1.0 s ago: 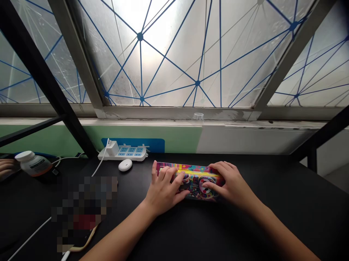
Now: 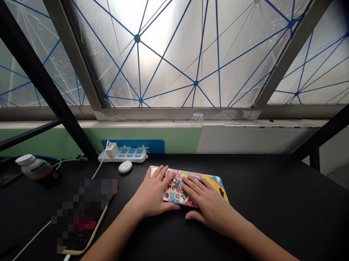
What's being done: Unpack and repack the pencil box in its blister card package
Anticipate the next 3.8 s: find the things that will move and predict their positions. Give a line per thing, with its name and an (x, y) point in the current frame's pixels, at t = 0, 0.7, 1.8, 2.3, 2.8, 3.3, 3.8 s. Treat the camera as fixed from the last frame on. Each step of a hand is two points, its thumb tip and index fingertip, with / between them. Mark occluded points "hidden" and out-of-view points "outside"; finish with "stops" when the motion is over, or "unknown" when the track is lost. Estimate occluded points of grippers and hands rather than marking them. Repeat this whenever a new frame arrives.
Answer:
colorful cartoon pencil box with green interior: hidden hidden (158, 187) (157, 181) stops
colorful printed backing card: (187, 188) (183, 187) (216, 187) (256, 198) (183, 212) stops
clear plastic blister tray: hidden (178, 190) (168, 185) (161, 177) (167, 179) (166, 177) (165, 177)
left hand: (178, 209)/(176, 174) (171, 211)/(169, 173) (177, 191)/(173, 171) (164, 180)/(161, 165) (167, 181)/(166, 168) stops
right hand: (185, 217)/(180, 186) (172, 216)/(167, 181) (186, 198)/(177, 177) (232, 195)/(211, 180) (143, 258)/(139, 210) (167, 189)/(168, 193) (181, 178)/(184, 171)

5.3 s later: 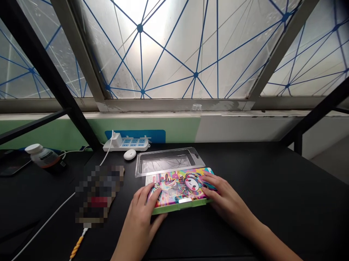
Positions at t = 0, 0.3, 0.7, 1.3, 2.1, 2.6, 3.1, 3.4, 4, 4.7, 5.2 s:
colorful cartoon pencil box with green interior: (179, 191) (181, 190) (183, 192) (186, 194) (182, 194) (176, 187) (178, 189) (179, 196) (182, 187) (170, 156) (172, 157)
left hand: (159, 207)/(161, 188) (158, 208)/(153, 183) (159, 211)/(148, 178) (160, 204)/(152, 188) (161, 205)/(153, 182) (157, 203)/(148, 178) (147, 197)/(149, 181) (150, 197)/(148, 180) (142, 199)/(145, 182) (156, 164)/(151, 152) (158, 167)/(153, 157)
right hand: (209, 195)/(201, 191) (203, 208)/(199, 184) (206, 174)/(206, 178) (215, 206)/(207, 179) (205, 179)/(203, 173) (176, 180)/(174, 177) (180, 184)/(176, 183) (216, 258)/(196, 207) (210, 191)/(206, 174) (191, 159)/(190, 146) (190, 167)/(185, 160)

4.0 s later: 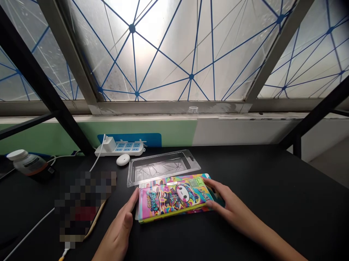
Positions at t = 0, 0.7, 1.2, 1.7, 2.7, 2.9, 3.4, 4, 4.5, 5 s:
colorful cartoon pencil box with green interior: (174, 199) (163, 163) (165, 166) (161, 164) (154, 170) (154, 173) (154, 174) (154, 175) (161, 178) (178, 180)
colorful printed backing card: (179, 196) (179, 196) (179, 196) (183, 196) (209, 194) (215, 179) (215, 182) (225, 177) (214, 180) (218, 177)
clear plastic blister tray: (162, 167) (162, 167) (167, 165) (163, 164) (156, 172) (156, 176) (157, 176) (157, 176) (163, 180) (180, 182)
left hand: (132, 210)/(137, 190) (149, 170)/(145, 157) (152, 174)/(147, 162) (171, 171)/(168, 157) (163, 167)/(163, 168) (168, 172)/(166, 168) (168, 173)/(167, 167) (168, 173)/(167, 168) (177, 177)/(175, 171) (152, 153)/(157, 155)
right hand: (207, 200)/(203, 181) (187, 165)/(186, 150) (186, 174)/(181, 166) (178, 238)/(163, 195) (190, 176)/(198, 175) (200, 168)/(211, 173) (197, 168)/(202, 172) (202, 164)/(205, 165) (193, 166)/(197, 169) (202, 169)/(205, 167)

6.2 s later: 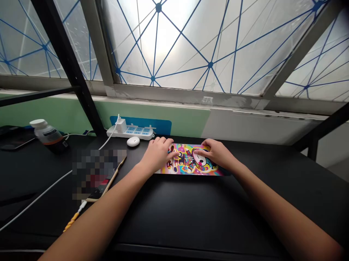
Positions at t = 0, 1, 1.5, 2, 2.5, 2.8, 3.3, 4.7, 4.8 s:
colorful cartoon pencil box with green interior: hidden (181, 156) (181, 154) (184, 153) hidden hidden hidden (170, 150) (170, 150)
colorful printed backing card: (188, 159) (183, 164) (184, 152) (188, 147) (182, 154) (180, 153) (188, 154) (246, 159) (247, 161)
clear plastic blister tray: (187, 163) (184, 158) (184, 154) (187, 153) (183, 154) (180, 154) (176, 155) (172, 150) (173, 151)
left hand: (177, 153)/(174, 143) (182, 167)/(178, 151) (187, 168)/(187, 141) (180, 151)/(174, 141) (180, 167)/(175, 154) (182, 165)/(177, 144) (184, 165)/(175, 143) (170, 152)/(167, 142) (170, 152)/(167, 142)
right hand: (195, 151)/(204, 149) (191, 168)/(194, 165) (192, 167)/(196, 147) (191, 160)/(196, 143) (184, 166)/(177, 157) (178, 172)/(173, 155) (197, 172)/(189, 157) (237, 157)/(220, 146) (234, 163)/(216, 151)

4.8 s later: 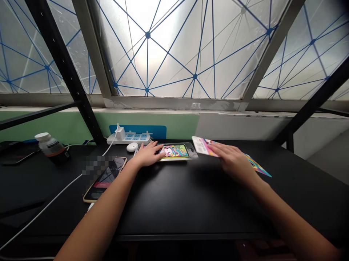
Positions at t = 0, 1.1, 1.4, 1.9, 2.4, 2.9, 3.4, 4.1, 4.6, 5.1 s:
colorful cartoon pencil box with green interior: (166, 152) (175, 157) (175, 156) (174, 152) (178, 179) (179, 185) (180, 181) (178, 179) (178, 179) (180, 182)
colorful printed backing card: (231, 156) (181, 180) stops
clear plastic blister tray: (168, 152) (177, 155) stops
left hand: (166, 153)/(164, 145) (176, 155)/(172, 147) (172, 152)/(170, 144) (167, 151)/(163, 140) (157, 184)/(160, 177) (159, 197)/(149, 167) (159, 190)/(147, 169) (157, 180)/(153, 176) (162, 189)/(151, 163) (141, 174)/(153, 171)
right hand: (220, 158)/(205, 149) (185, 155)/(186, 150) (184, 154)/(186, 150) (189, 149)/(190, 150) (209, 184)/(199, 178) (206, 200)/(199, 176) (206, 165)/(204, 163) (188, 178)/(187, 165) (173, 171)/(174, 170) (183, 191)/(180, 185)

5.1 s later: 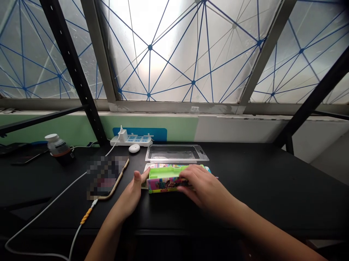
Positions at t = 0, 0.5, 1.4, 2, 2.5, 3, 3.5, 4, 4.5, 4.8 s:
colorful cartoon pencil box with green interior: (179, 179) (179, 182) (175, 144) (173, 155) (165, 153) (163, 159) (166, 160) stops
colorful printed backing card: (179, 177) (179, 177) (179, 177) (179, 180) (180, 186) (217, 166) (228, 168) (231, 167) (228, 167) (226, 168)
clear plastic blister tray: (176, 153) (176, 153) (176, 153) (175, 154) (168, 153) (166, 160) (168, 161) stops
left hand: (142, 171)/(154, 170) (157, 183)/(151, 167) (165, 150)/(157, 138) (175, 149)/(169, 140) (173, 150)/(168, 143) (175, 154)/(174, 151) (185, 162)/(183, 151) stops
right hand: (181, 186)/(179, 180) (209, 202)/(202, 169) (194, 153)/(193, 139) (179, 173)/(178, 169) (179, 172)/(184, 170) (209, 154)/(215, 160) (203, 157)/(205, 159) (206, 156)/(206, 156) (204, 156)/(205, 157) (202, 157)/(202, 157)

